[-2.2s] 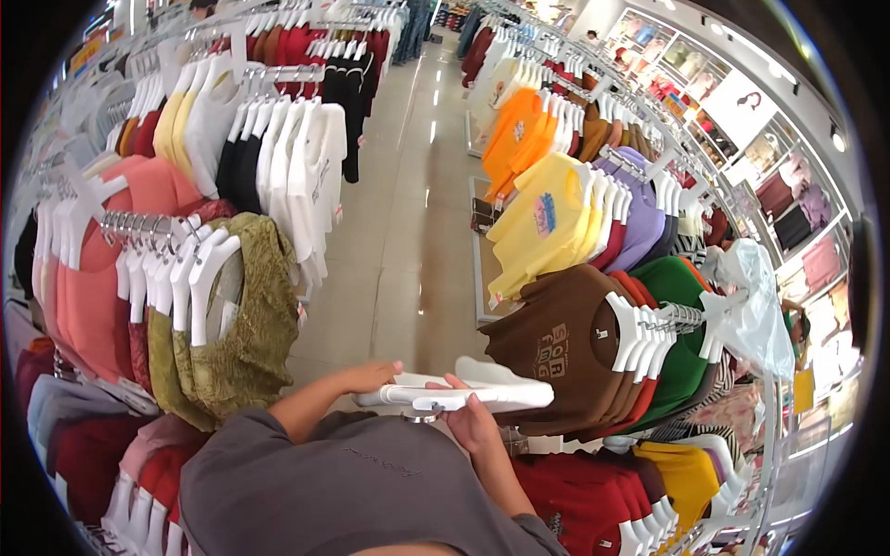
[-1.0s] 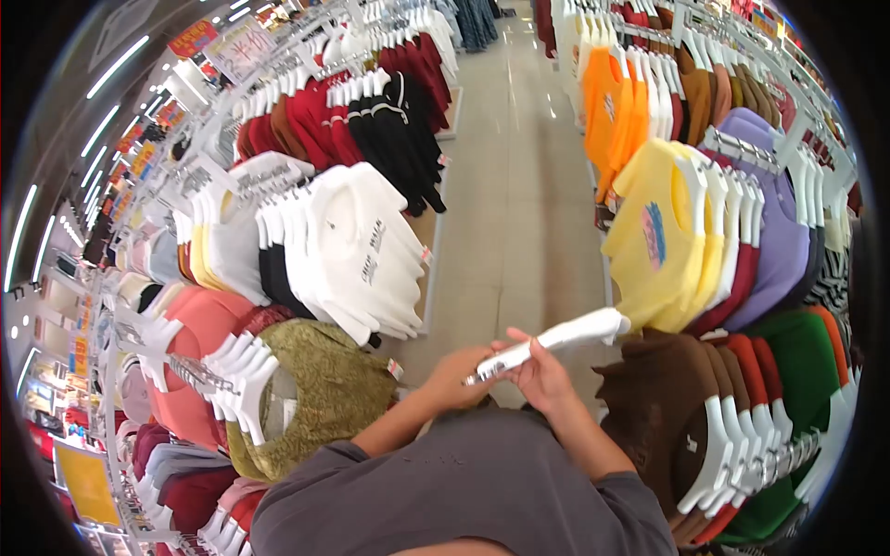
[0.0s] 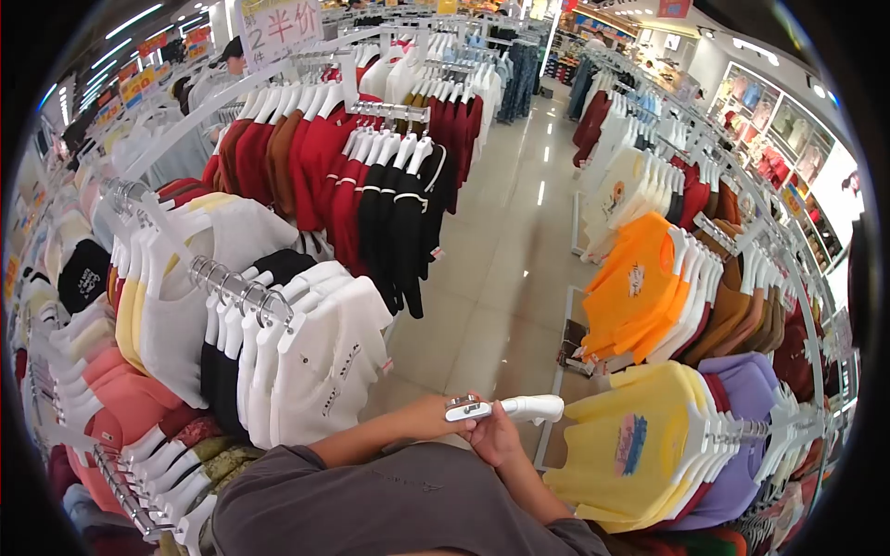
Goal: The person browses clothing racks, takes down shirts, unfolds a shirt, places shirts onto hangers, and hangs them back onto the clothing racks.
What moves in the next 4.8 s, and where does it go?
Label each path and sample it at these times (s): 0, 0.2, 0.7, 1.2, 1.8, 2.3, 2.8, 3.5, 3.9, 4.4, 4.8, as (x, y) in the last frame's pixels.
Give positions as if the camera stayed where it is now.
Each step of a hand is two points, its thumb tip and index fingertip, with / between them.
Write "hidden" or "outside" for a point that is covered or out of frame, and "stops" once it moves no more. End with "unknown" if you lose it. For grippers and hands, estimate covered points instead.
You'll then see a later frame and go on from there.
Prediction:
white T-shirt on white hanger: (517, 409) (513, 387) (532, 302) (582, 274) (582, 251) (550, 203) (538, 182) (557, 158) (556, 158) (548, 133) (540, 127)
left hand: (478, 424)/(474, 404) (477, 404)/(470, 383) (504, 314)/(497, 302) (562, 280)/(556, 281) (561, 251)/(560, 254) (531, 209)/(529, 213) (521, 182)/(517, 188) (554, 161)/(549, 164) (560, 158)/(557, 161) (554, 129)/(551, 133) (543, 125)/(542, 130)
right hand: (499, 401)/(471, 395) (495, 381)/(467, 381) (510, 299)/(492, 305) (570, 268)/(549, 272) (573, 242)/(554, 249) (540, 199)/(523, 208) (526, 182)/(512, 191) (570, 157)/(569, 158) (569, 163)/(566, 162) (553, 139)/(554, 143) (544, 127)/(545, 133)

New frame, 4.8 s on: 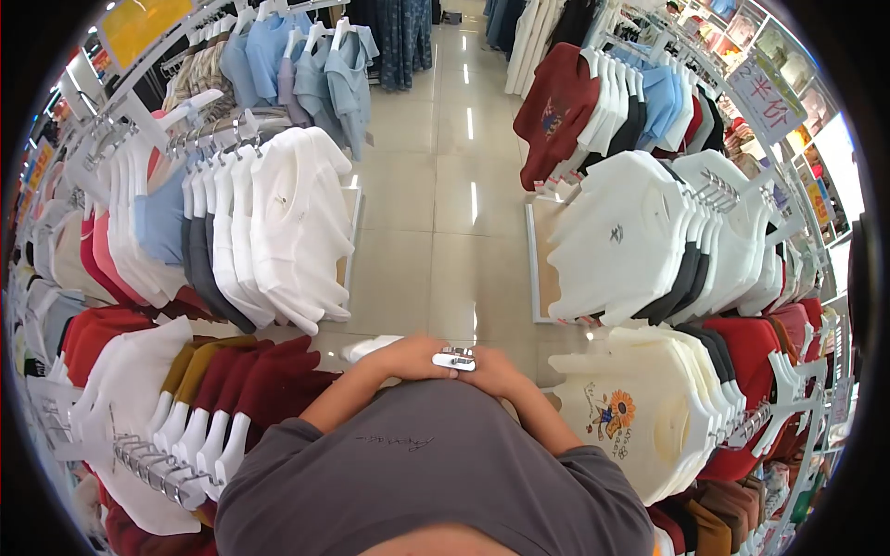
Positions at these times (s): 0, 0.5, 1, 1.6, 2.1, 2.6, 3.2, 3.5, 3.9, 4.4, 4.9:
white T-shirt on white hanger: (445, 360) (457, 285) (514, 203) (541, 187) (517, 157) (483, 103) (502, 97) (519, 86) (546, 92) (554, 87) (545, 73)
left hand: (454, 375)/(452, 363) (475, 282)/(473, 275) (543, 187)/(547, 193) (572, 175)/(571, 184) (542, 138)/(543, 146) (497, 84)/(498, 93) (516, 79)/(517, 86) (534, 72)/(534, 78) (561, 81)/(560, 87) (577, 70)/(574, 90) (563, 61)/(560, 72)
right hand: (456, 372)/(462, 364) (466, 299)/(471, 300) (515, 221)/(515, 224) (537, 206)/(534, 206) (515, 170)/(517, 177) (477, 114)/(483, 124) (493, 107)/(498, 118) (511, 96)/(516, 106) (537, 100)/(540, 110) (548, 99)/(548, 110) (537, 80)/(540, 92)

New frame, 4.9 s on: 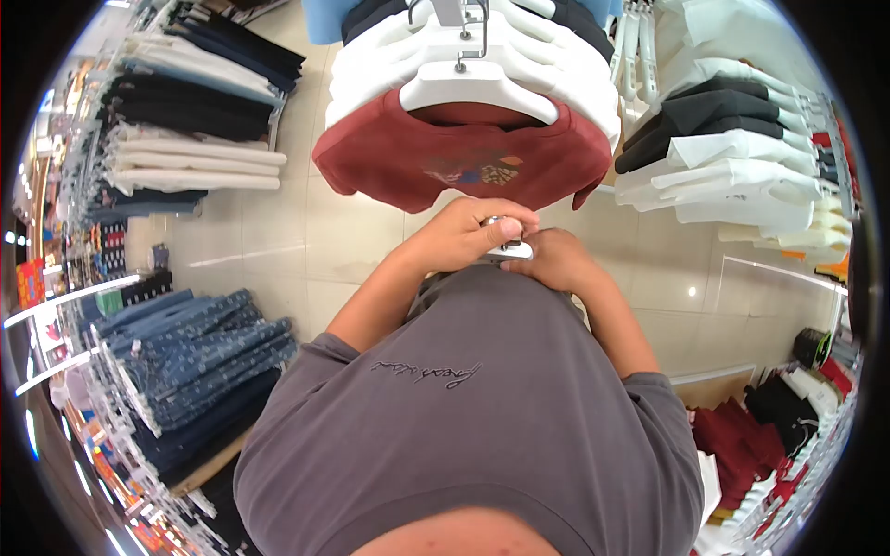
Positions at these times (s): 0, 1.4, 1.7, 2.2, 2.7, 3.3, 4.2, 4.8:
white T-shirt on white hanger: (503, 253) (532, 250) (521, 248) (511, 244) (553, 234) (607, 256) (494, 163) (457, 156)
dark red printed T-shirt on white hanger: (462, 156) (462, 156) (462, 156) (466, 149) (476, 148) (417, 181) (315, 252) (326, 244)
left hand: (522, 223)/(532, 227) (587, 225)/(593, 225) (553, 192)/(580, 208) (499, 115)/(506, 97) (510, 103)/(518, 90) (359, 187)/(376, 160) (238, 274)/(243, 259) (238, 263)/(249, 247)
right hand: (510, 266)/(524, 254) (556, 274)/(569, 267) (560, 276)/(572, 269) (577, 277)/(586, 271) (632, 284)/(638, 270) (675, 284)/(679, 265) (510, 106)/(528, 89) (495, 65)/(504, 60)

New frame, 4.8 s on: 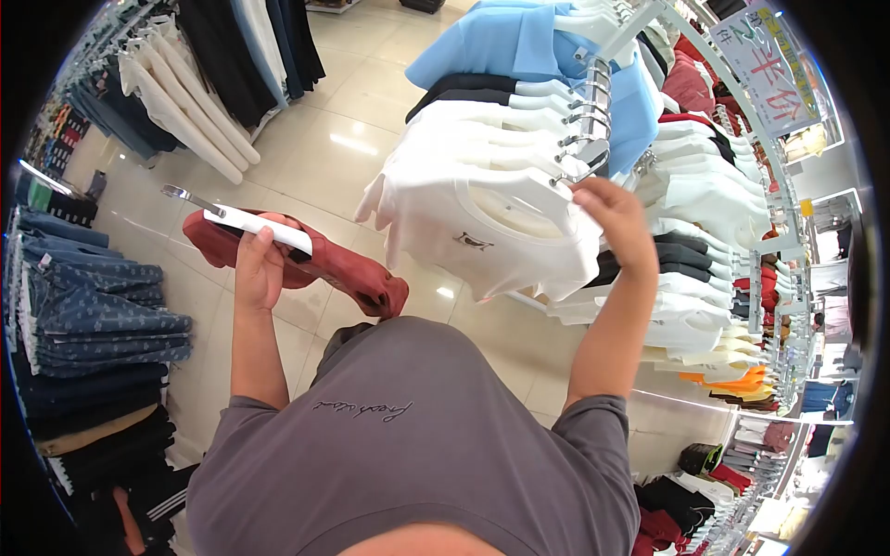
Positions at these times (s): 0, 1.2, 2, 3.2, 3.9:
dark red printed T-shirt on white hanger: (303, 259) (304, 264) (307, 260) (317, 263) (361, 268)
left hand: (264, 228)/(282, 219) (288, 235)/(301, 224) (303, 252)/(316, 238) (320, 255)/(333, 243) (369, 291)/(389, 261)
right hand: (582, 192)/(577, 187) (612, 126)/(614, 112) (616, 105)/(613, 95) (616, 155)/(610, 144) (525, 273)/(522, 265)

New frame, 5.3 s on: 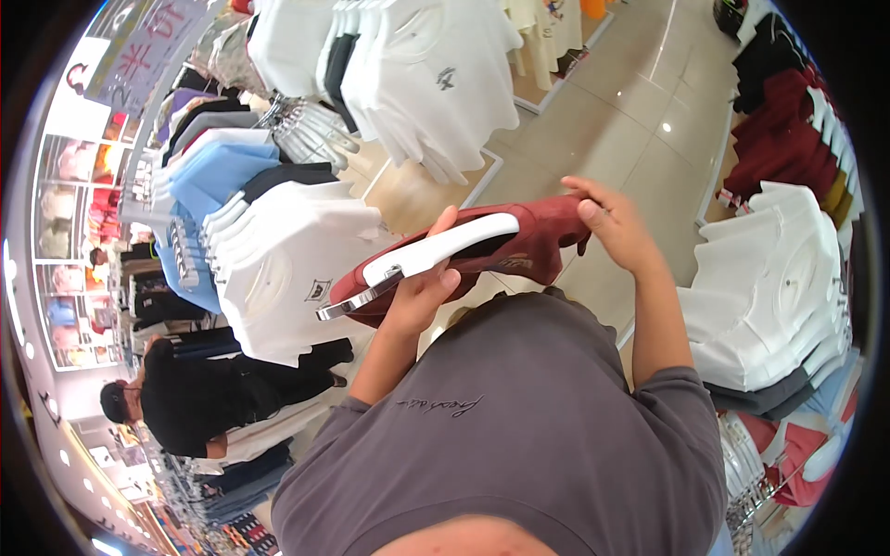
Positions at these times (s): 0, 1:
dark red printed T-shirt on white hanger: (473, 253) (610, 180)
left hand: (463, 277)/(456, 208) (605, 157)/(594, 110)
right hand: (578, 207)/(567, 183) (687, 226)/(680, 226)

